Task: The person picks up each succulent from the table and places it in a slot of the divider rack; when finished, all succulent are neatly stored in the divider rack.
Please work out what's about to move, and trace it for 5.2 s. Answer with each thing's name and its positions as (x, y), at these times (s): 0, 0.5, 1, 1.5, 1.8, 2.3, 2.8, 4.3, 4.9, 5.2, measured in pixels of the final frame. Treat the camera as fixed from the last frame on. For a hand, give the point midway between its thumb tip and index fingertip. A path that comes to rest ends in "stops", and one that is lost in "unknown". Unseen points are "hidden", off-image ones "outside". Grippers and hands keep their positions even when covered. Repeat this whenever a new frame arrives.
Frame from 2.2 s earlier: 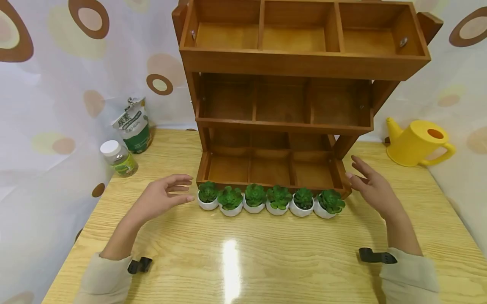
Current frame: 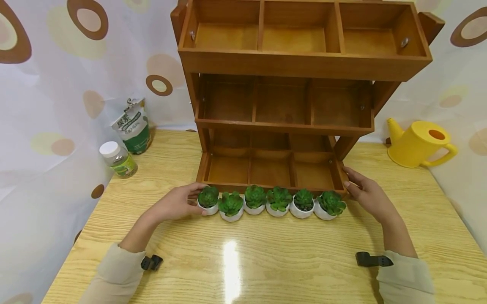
small dark green succulent in white pot: (208, 201) (201, 198) (197, 184) (208, 166) (213, 163) (219, 161) (228, 161) (231, 164) stops
left hand: (216, 197) (209, 194) (204, 182) (215, 165) (218, 162) (226, 161) (234, 159) (236, 160) (228, 170) (225, 187)

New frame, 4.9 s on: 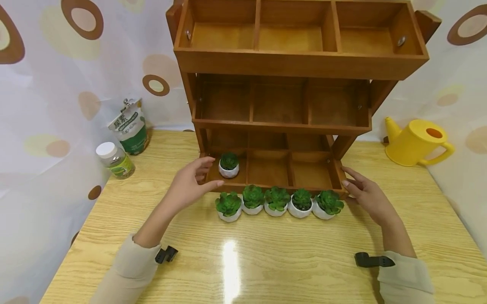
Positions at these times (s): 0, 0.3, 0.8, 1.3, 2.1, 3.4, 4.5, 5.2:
green rosette succulent in white pot: (229, 207) (229, 207) (229, 207) (229, 207) (229, 207) (230, 194) (247, 173) (250, 167)
left hand: (225, 170) (223, 187) (228, 196) (234, 200) (238, 204) (236, 191) (254, 173) (256, 167)

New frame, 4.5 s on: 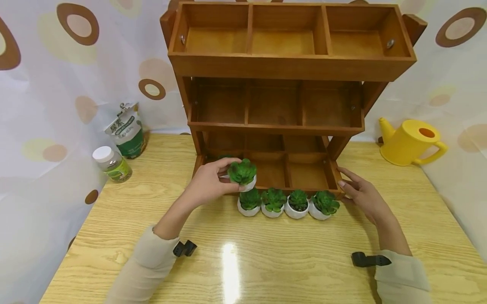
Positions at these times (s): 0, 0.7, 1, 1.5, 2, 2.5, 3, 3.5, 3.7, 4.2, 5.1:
green rosette succulent in white pot: (243, 175) (246, 169) (249, 168) (256, 166) (263, 165) (267, 165) (270, 166) (270, 167) stops
left hand: (250, 175) (252, 168) (255, 167) (261, 165) (268, 163) (271, 163) (275, 162) (275, 165) stops

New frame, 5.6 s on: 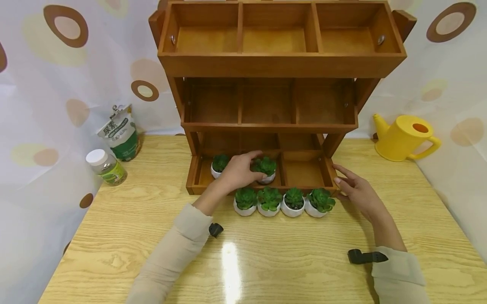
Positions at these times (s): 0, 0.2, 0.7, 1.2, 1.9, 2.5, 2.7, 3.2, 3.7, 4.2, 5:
left hand: (269, 162) (267, 162) (255, 172) (244, 188) (239, 195) (242, 200) (244, 200) (247, 198) (247, 199) (251, 201) (248, 198)

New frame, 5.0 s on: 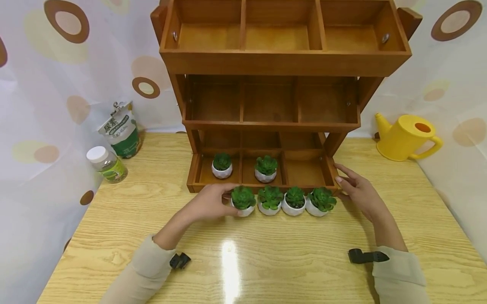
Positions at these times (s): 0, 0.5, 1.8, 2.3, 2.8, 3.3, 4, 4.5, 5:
round green succulent in white pot: (243, 201) (245, 189) (287, 167) (299, 167) (309, 167) (317, 169) (315, 170) (312, 170) (308, 171)
left hand: (249, 197) (251, 186) (290, 166) (302, 165) (311, 164) (319, 167) (316, 169) (313, 169) (314, 160)

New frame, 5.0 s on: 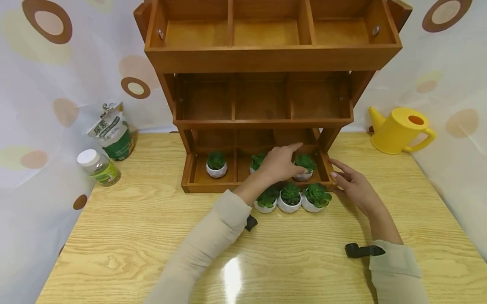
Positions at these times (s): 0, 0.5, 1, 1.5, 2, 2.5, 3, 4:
light green leafy succulent in white pot: (266, 199) (266, 199) (266, 199) (266, 199) (266, 199) (264, 205) (264, 207) (255, 185)
left hand: (308, 157) (291, 161) (262, 189) (256, 194) (265, 195) (269, 200) (273, 202) (263, 179)

